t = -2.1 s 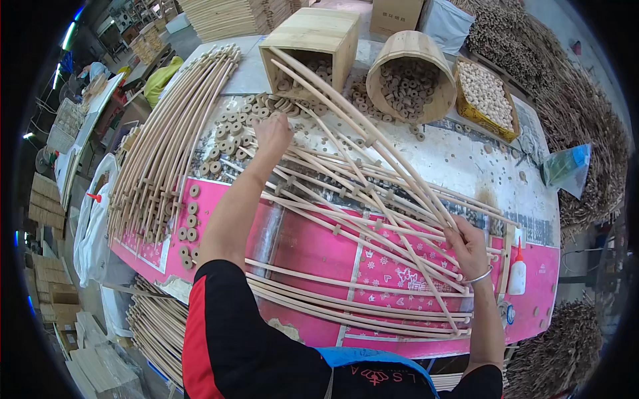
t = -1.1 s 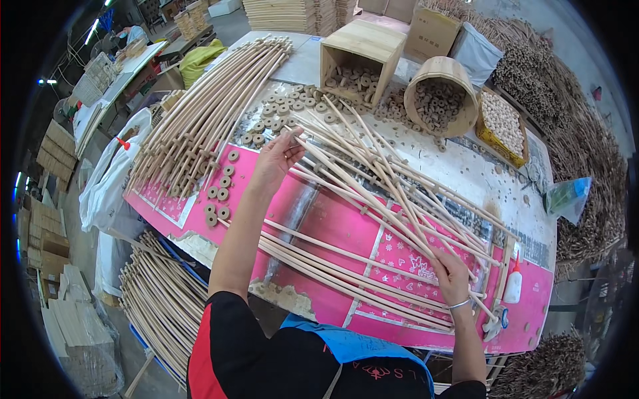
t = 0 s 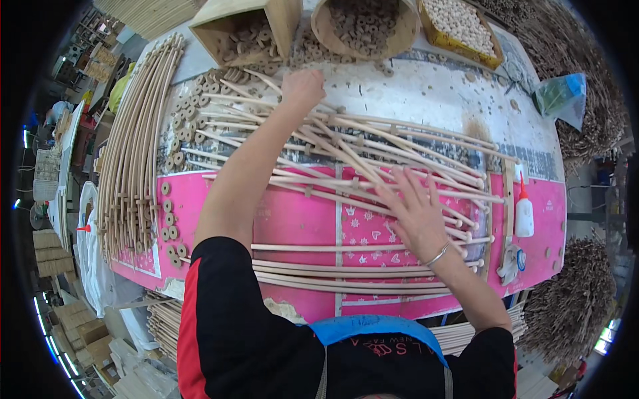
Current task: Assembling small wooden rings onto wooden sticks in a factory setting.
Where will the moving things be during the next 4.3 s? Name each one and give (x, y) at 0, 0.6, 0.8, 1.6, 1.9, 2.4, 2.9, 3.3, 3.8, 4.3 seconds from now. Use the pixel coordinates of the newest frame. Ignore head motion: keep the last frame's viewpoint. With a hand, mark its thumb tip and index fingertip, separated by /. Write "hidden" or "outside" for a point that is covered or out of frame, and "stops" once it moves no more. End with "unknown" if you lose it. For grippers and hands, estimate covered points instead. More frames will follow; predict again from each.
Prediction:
small bunch of wooden sticks: (364, 167) (400, 141) (375, 139) (375, 139) hidden hidden hidden hidden hidden hidden
bunch of ball-tipped wooden sticks: (334, 278) (334, 278) (334, 278) (290, 253) (296, 241) (312, 236) (323, 211) (311, 133) (386, 144) (449, 135)
loose pile of ringed wooden sticks: (344, 155) (345, 126) (336, 120) stops
small wooden ring: hidden hidden hidden (173, 257) (183, 223) (192, 192) (249, 197) (330, 171) (336, 166) (352, 170)
left hand: (322, 95)/(317, 87) (303, 169)/(310, 157) (232, 210)/(239, 198) (167, 262)/(167, 245) (175, 228)/(183, 217) (183, 194)/(193, 186) (242, 194)/(254, 195) (323, 179)/(336, 175) (329, 154)/(350, 178) (377, 75)/(371, 71)
right hand: (395, 224)/(382, 185) (427, 160)/(412, 132) (400, 222)/(399, 175) (394, 298)/(397, 288) (398, 309)/(396, 297) (415, 303)/(416, 290) (409, 270)/(413, 260) (386, 180)/(388, 165) (440, 233)/(448, 223) (464, 264)/(467, 260)

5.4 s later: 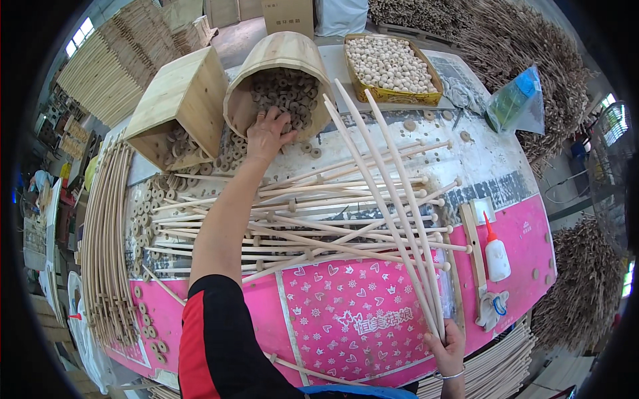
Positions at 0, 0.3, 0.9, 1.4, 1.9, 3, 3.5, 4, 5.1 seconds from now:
bunch of ball-tipped wooden sticks: (404, 209) (398, 208) (361, 222) (334, 251) (313, 275) (233, 252) (238, 234) (272, 296) (263, 278)
handful of wooden rings: hidden (269, 111) (261, 135) (227, 193) (199, 227) (195, 283) (181, 277) (175, 274) (199, 286)
left hand: (293, 135)/(287, 121) (284, 108)/(279, 108) (237, 119)/(263, 120) (206, 167)/(233, 172) (181, 200)/(209, 207) (172, 263)/(195, 253) (166, 268)/(176, 258) (156, 261)/(166, 261) (192, 270)/(199, 258)
right hand: (426, 335)/(431, 327) (424, 333)/(429, 325) (413, 339)/(416, 330) (399, 357)/(401, 350) (392, 371)/(393, 364) (336, 340)/(340, 331) (348, 312)/(349, 304) (374, 358)/(373, 357) (347, 346)/(350, 346)

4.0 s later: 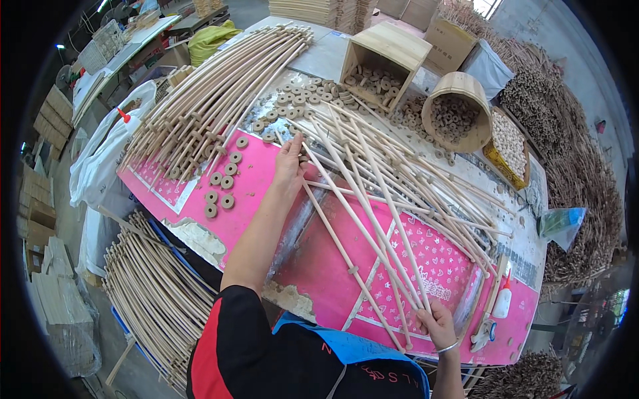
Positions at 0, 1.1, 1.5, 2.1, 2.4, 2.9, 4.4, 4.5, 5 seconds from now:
bunch of ball-tipped wooden sticks: (377, 224) (389, 207) (419, 183) (389, 243) (391, 244) (395, 229) (390, 231) (386, 241) (362, 245)
handful of wooden rings: (302, 156) (335, 177) (333, 181) (304, 161) (307, 161) hidden hidden (316, 276) (336, 254)
left hand: (297, 133)/(303, 140) (349, 163)/(353, 160) (336, 168)/(342, 161) (299, 144)/(305, 145) (305, 147)/(305, 145) (362, 175)/(365, 165) (346, 227)/(350, 227) (335, 264)/(339, 266) (357, 282)/(360, 287)
right hand: (421, 311)/(417, 311) (413, 289)/(411, 292) (442, 257)/(443, 252) (418, 302)/(415, 299) (419, 304)/(417, 301) (411, 271)/(408, 271) (396, 276)/(416, 244) (367, 310)/(402, 263) (365, 291)/(377, 261)

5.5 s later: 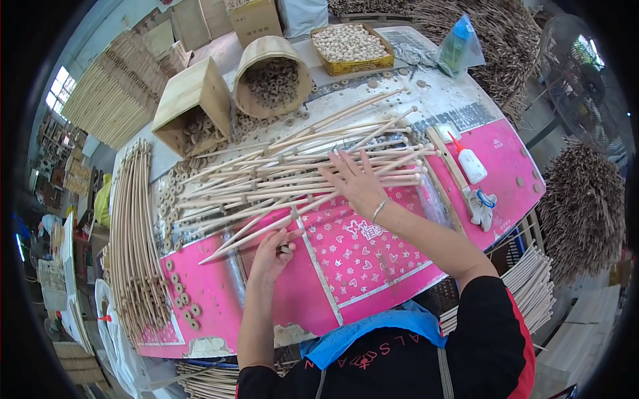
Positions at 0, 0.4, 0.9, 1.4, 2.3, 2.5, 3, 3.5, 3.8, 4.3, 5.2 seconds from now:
thick bunch of ball-tipped wooden sticks: hidden hidden hidden hidden hidden (499, 318) (506, 308) (571, 285) (623, 166) (468, 110) (366, 266)
loose pile of ringed wooden sticks: (298, 168) (300, 175) (302, 156) (287, 163) stops
handful of wooden rings: (283, 249) (294, 244) (292, 212) (297, 203) (314, 219) (317, 221) (326, 223) (340, 216) hidden hidden hidden
left hand: (283, 231)/(291, 227) (295, 225)/(302, 221) (296, 190)/(305, 190) (299, 184)/(309, 184) (322, 198)/(327, 197) (324, 198)/(329, 199) (335, 202)/(339, 203) (343, 199)/(348, 196) (358, 195)/(360, 193) (381, 210)/(377, 158) (305, 274)/(300, 267)
right hand: (348, 191)/(325, 168) (342, 216)/(323, 176) (334, 171)/(316, 160) (515, 273)/(520, 269) (490, 313)/(500, 323) (490, 313)/(497, 320) (495, 321)/(497, 325) (562, 283)/(564, 276) (595, 220)/(608, 177) (428, 213)/(442, 172) (444, 293)/(434, 254)

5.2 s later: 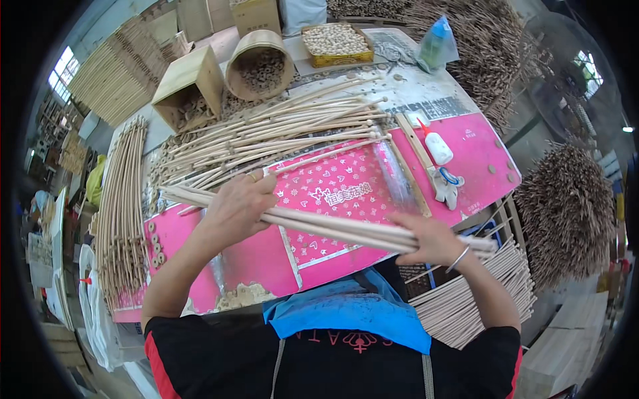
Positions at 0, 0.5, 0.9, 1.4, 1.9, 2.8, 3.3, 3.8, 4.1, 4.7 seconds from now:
thick bunch of ball-tipped wooden sticks: (324, 226) (295, 249) (305, 184) (306, 188) (304, 192) (294, 170) (305, 185) (309, 186) (306, 186) (300, 184)
handful of wooden rings: hidden hidden (197, 188) (206, 164) (204, 167) (195, 169) stops
left hand: (265, 221)/(261, 213) (189, 177)/(199, 166) (188, 175)/(198, 170) (197, 154)/(204, 146) (197, 156)/(203, 148) (193, 167)/(190, 159) (193, 167)/(187, 165) (194, 169)/(186, 162) (191, 173)/(184, 166) (195, 174)/(182, 164)
right hand: (403, 260)/(391, 219) (369, 289)/(359, 266) (375, 266)/(374, 245) (384, 255)/(386, 234) (378, 259)/(377, 240) (368, 235)/(372, 213) (373, 234)/(371, 209) (377, 233)/(371, 207) (376, 237)/(370, 211) (368, 235)/(365, 210)

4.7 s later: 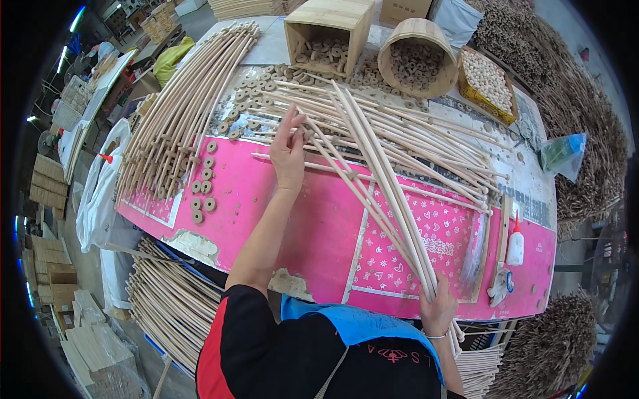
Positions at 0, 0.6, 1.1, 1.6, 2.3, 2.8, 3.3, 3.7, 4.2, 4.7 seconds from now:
thick bunch of ball-tipped wooden sticks: (397, 206) (391, 175) (400, 153) (506, 150) (438, 205) (424, 200) (427, 199) (427, 198) (430, 196) (436, 199)
pair of ringed wooden sticks: (369, 199) (368, 187) (344, 192) (361, 165) (376, 172) stops
left hand: (300, 129)/(291, 108) (352, 174)/(333, 149) (334, 175)/(351, 177) (330, 158)/(344, 164) (390, 134)/(390, 139) (425, 78)/(419, 56) (421, 80)/(418, 68) (416, 62)/(414, 58) (393, 57)/(401, 60) (400, 67)/(404, 68)
right hand: (424, 291)/(438, 271) (420, 256)/(434, 237) (414, 226)/(427, 212) (491, 240)/(508, 228) (422, 286)/(432, 283) (419, 295)/(433, 285) stops

